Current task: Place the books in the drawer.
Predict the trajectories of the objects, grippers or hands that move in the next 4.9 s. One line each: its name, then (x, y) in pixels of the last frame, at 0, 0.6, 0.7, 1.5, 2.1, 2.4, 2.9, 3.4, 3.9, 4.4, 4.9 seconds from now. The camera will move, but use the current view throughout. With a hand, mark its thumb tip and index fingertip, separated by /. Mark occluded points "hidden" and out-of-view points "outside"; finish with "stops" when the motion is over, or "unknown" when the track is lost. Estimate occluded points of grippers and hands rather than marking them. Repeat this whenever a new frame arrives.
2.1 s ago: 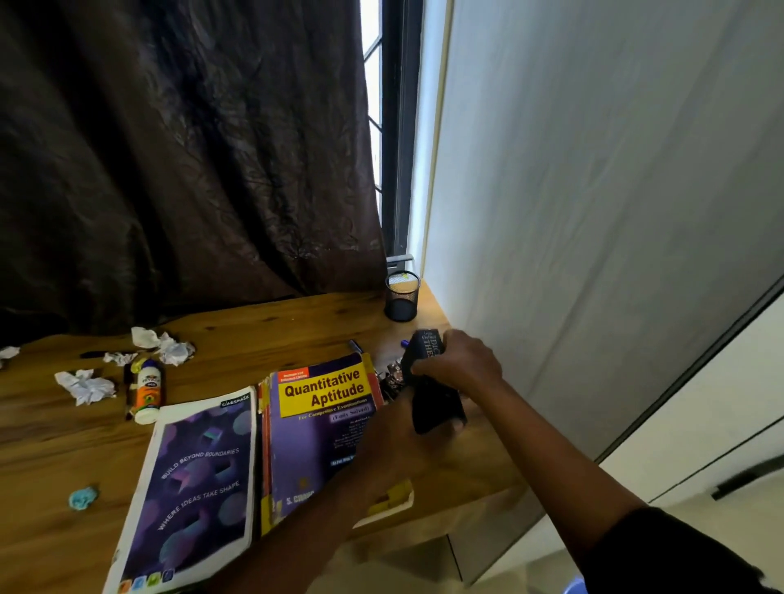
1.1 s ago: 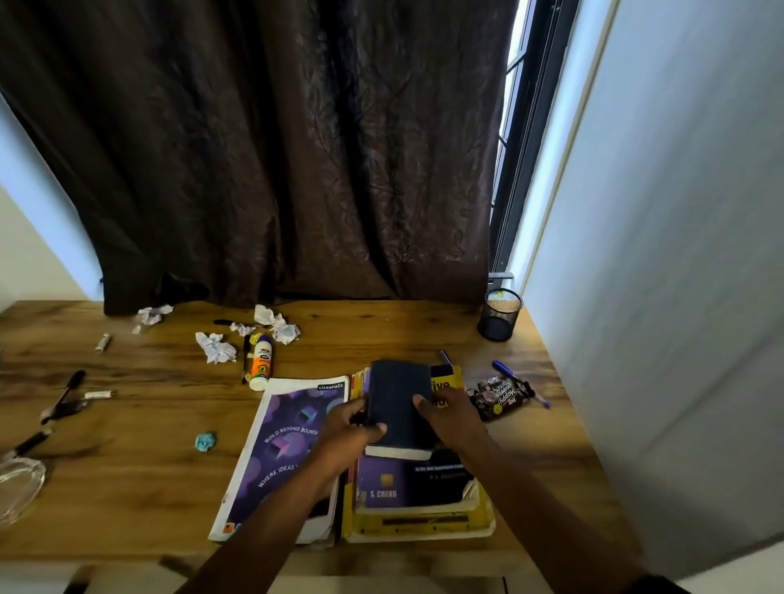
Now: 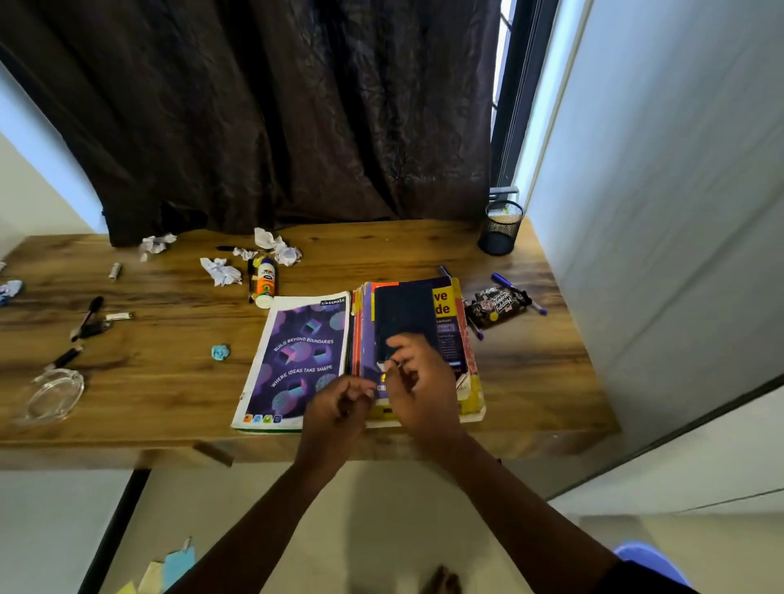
wooden drawer: (398, 447) (398, 447) (398, 447) (371, 455) (364, 478) (367, 483) (367, 515) outside (368, 533) (371, 527) (383, 537)
left hand: (365, 393)/(375, 392) (293, 469)/(309, 475) (282, 462)/(308, 471) (280, 451)/(318, 444) (275, 501)/(317, 498) (271, 529)/(314, 525) (257, 590)/(303, 582) outside outside outside outside
right hand: (389, 362)/(392, 342) (405, 457)/(396, 461) (425, 450)/(414, 455) (461, 453)/(422, 447) (469, 502)/(429, 497) (471, 532)/(429, 525) (479, 593)/(429, 584) outside outside outside outside

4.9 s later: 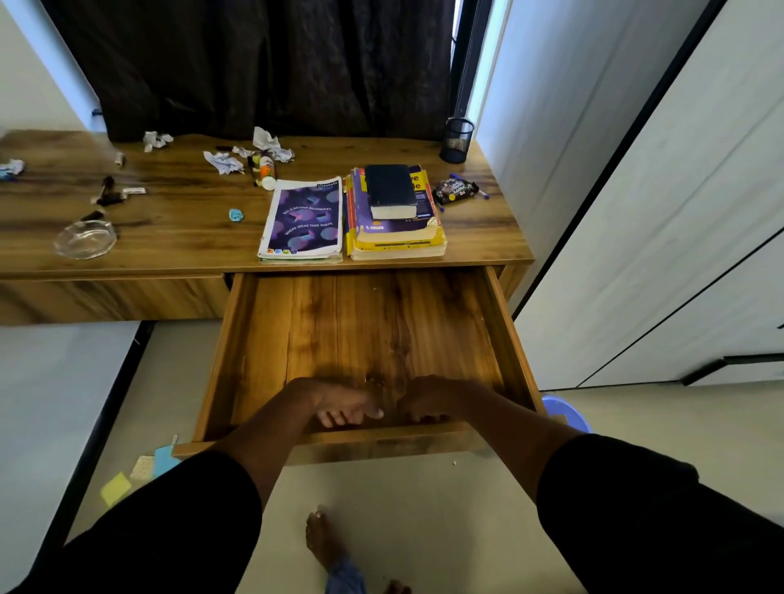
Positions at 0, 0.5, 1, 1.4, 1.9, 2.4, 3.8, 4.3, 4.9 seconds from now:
purple and white notebooks: (304, 220) (304, 220) (304, 220) (304, 220) (305, 219) (304, 211) (349, 390) (350, 396) (346, 376)
wooden drawer: (371, 356) (367, 369) (374, 372) stops
left hand: (382, 413)/(365, 422) (380, 426)/(362, 440) (341, 342)/(338, 342) (282, 253)/(259, 242) (277, 222)/(269, 235) (277, 223)/(274, 211) unknown
right hand: (402, 409)/(413, 416) (399, 434)/(412, 441) (380, 354)/(385, 358) (323, 261)/(328, 239) (323, 272)/(329, 248) (318, 246)/(329, 246) (384, 390)/(382, 371) (370, 318)/(386, 328) (409, 190)/(440, 204)

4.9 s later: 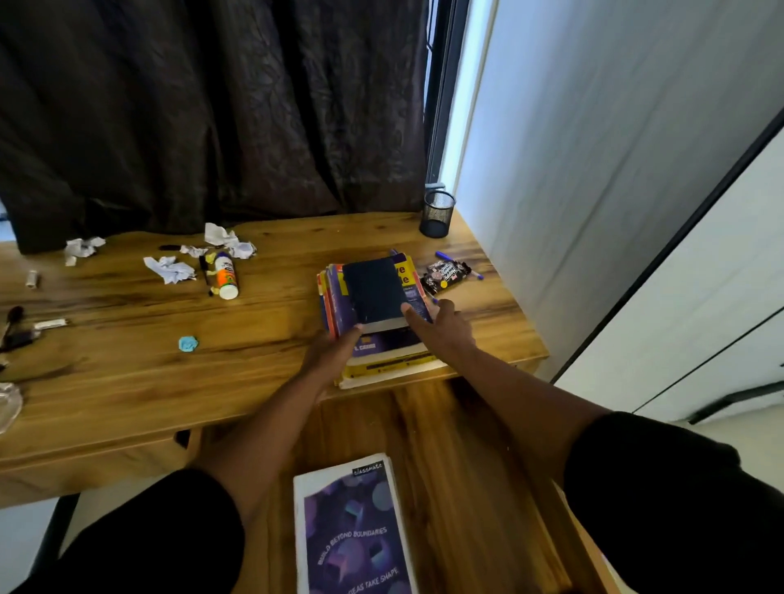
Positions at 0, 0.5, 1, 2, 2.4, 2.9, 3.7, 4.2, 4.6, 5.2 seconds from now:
small dark blue book: (376, 294) (377, 296) (378, 331) (368, 347) (365, 343) (354, 343) (343, 328) (342, 328) (343, 328) (360, 363)
stack of purple and yellow textbooks: (380, 321) (383, 323) (384, 361) (376, 373) (373, 372) (359, 372) (347, 357) (347, 356) (348, 356) (365, 393)
black and silver foil wrapper: (445, 276) (445, 276) (437, 288) (435, 303) (429, 325) (423, 323) (413, 306) (446, 297) (451, 306) (451, 306)
left hand: (360, 325)/(350, 331) (373, 311)/(358, 323) (381, 351)/(362, 361) (370, 381)/(354, 379) (358, 378)/(343, 378) (347, 365)/(331, 371) (330, 346)/(321, 352) (330, 346)/(320, 354) (332, 346)/(322, 355) (353, 387)/(336, 392)
right hand: (403, 305)/(438, 308) (402, 304)/(417, 321) (405, 343)/(421, 350) (407, 374)/(414, 342) (397, 374)/(405, 338) (379, 363)/(382, 353) (409, 333)/(409, 318) (434, 322)/(440, 313) (383, 312)/(389, 333) (378, 369)/(394, 369)

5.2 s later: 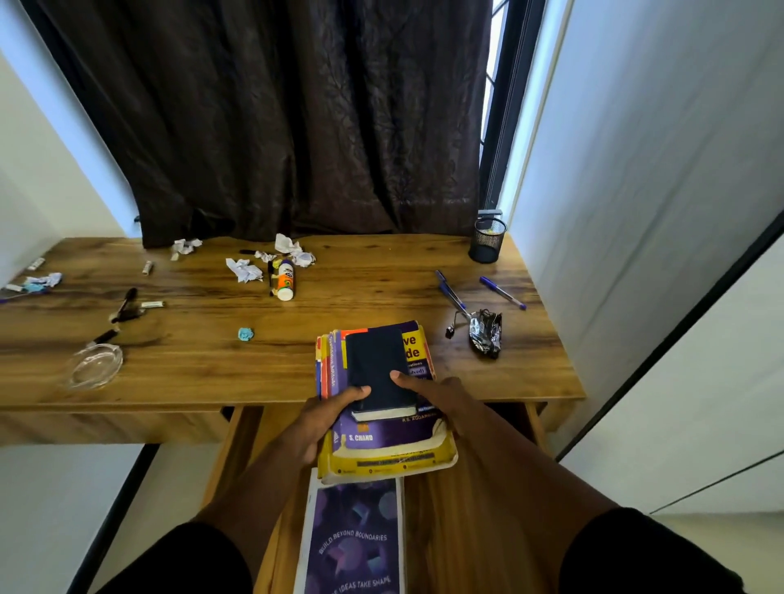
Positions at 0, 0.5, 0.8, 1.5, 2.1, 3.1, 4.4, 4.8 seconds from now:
small dark blue book: (380, 372) (405, 433) (462, 492) (488, 553) (475, 551) stops
stack of purple and yellow textbooks: (382, 402) (408, 462) (460, 512) (487, 585) (480, 584) (477, 578) (459, 554) (459, 554)
purple and white notebooks: (352, 543) (352, 543) (352, 543) (352, 543) (352, 543) (346, 569) (339, 571) (339, 571)
wooden drawer: (392, 508) (392, 508) (392, 508) (392, 508) (392, 508) (392, 508) (378, 538) (380, 529)
left hand: (368, 393)/(355, 396) (390, 459)/(365, 438) (452, 531)/(412, 489) (468, 562)/(435, 556) (409, 495)/(378, 483) (350, 585)/(301, 535) outside outside/(371, 590)
right hand: (393, 380)/(413, 384) (419, 449)/(427, 424) (477, 515)/(492, 473) (491, 569)/(497, 543) (441, 517)/(448, 452) (412, 510)/(427, 454) outside outside/(355, 571)

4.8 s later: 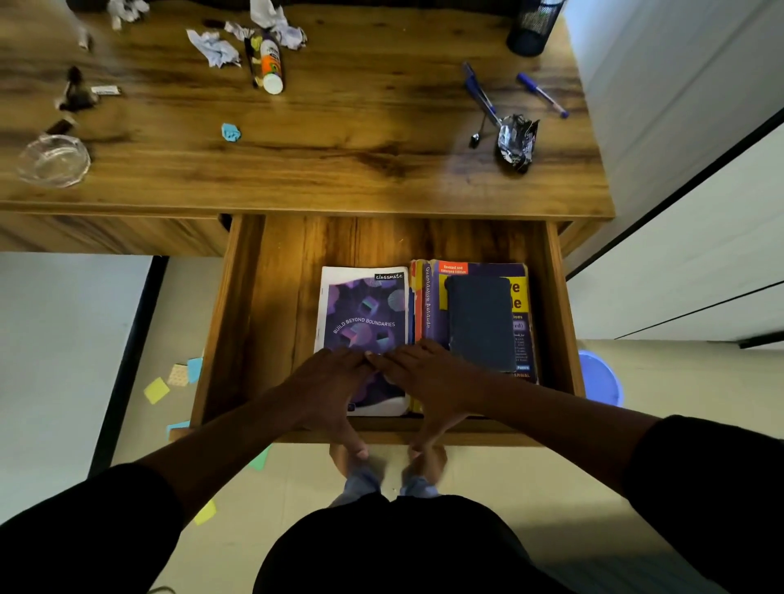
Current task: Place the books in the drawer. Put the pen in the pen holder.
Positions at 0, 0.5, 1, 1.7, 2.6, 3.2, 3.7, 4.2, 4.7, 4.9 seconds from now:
wooden drawer: (392, 327) (388, 297) (378, 264) (383, 243) (402, 223) (407, 219) hidden hidden hidden hidden
blue ballpoint pen: (478, 87) (478, 87) (478, 87) (478, 87) (478, 87) (478, 87) (478, 87) (478, 69) (391, 75) (390, 91)
left hand: (381, 451)/(386, 369) (378, 375)/(375, 275) (375, 301)/(360, 206) (376, 260)/(381, 182) (371, 233)/(367, 197) (396, 150)/(382, 160) (381, 94)/(384, 94) (364, 81)/(369, 79) (384, 17)/(397, 33) (385, 41)/(395, 49)
right hand: (408, 449)/(371, 355) (407, 377)/(394, 284) (404, 302)/(408, 209) (410, 259)/(412, 188) (416, 218)/(422, 187) (448, 124)/(450, 132) (479, 69)/(493, 69) (476, 63)/(487, 67) (391, 51)/(385, 57) (433, 52)/(433, 56)

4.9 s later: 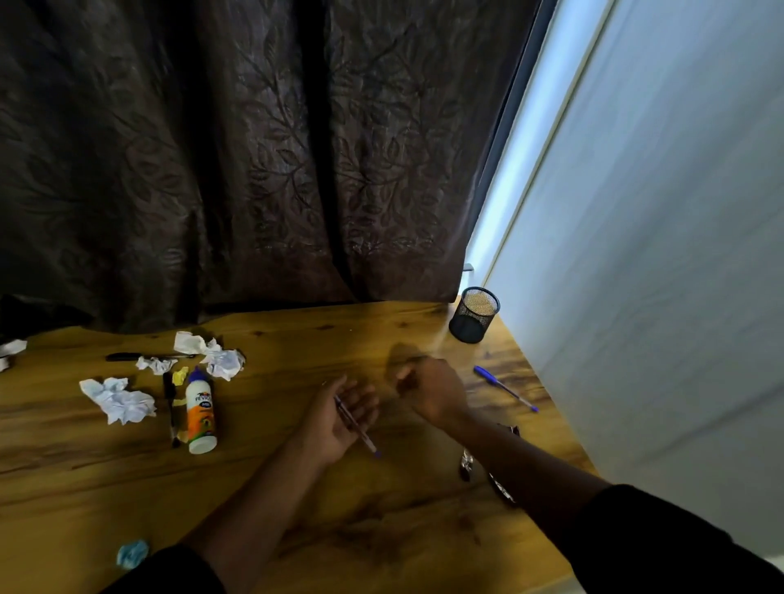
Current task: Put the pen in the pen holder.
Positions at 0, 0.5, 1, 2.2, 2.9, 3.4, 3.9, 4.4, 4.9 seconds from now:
blue ballpoint pen: (356, 425) (377, 427) (395, 418) (346, 446) (106, 520) (43, 512) (65, 464) (33, 479) (25, 477)
blue ballpoint pen: (448, 401) (438, 390) (394, 404) (345, 438) (118, 508) (56, 502) (72, 457) (41, 473) (35, 470)
blue ballpoint pen: (505, 388) (505, 388) (505, 388) (349, 431) (122, 503) (60, 495) (75, 452) (46, 468) (39, 464)
black ballpoint pen: (172, 408) (172, 408) (172, 408) (172, 408) (172, 408) (157, 399) (18, 459) outside (3, 481)
black ballpoint pen: (141, 358) (141, 358) (141, 358) (141, 358) (141, 358) (141, 358) (141, 358) (127, 355) (19, 360)
left hand: (347, 379)/(358, 386) (374, 377)/(380, 391) (378, 362)/(399, 378) (319, 404)/(350, 395) (73, 465)/(115, 455) outside/(56, 450) outside/(49, 419) outside/(23, 429) outside/(9, 427)
right hand: (403, 387)/(401, 386) (441, 385)/(443, 382) (429, 366)/(429, 365) (339, 411)/(331, 397) (157, 388)/(175, 374) (153, 404)/(170, 391) (24, 442)/(62, 444) (115, 358)/(129, 348) (5, 366)/(19, 357)

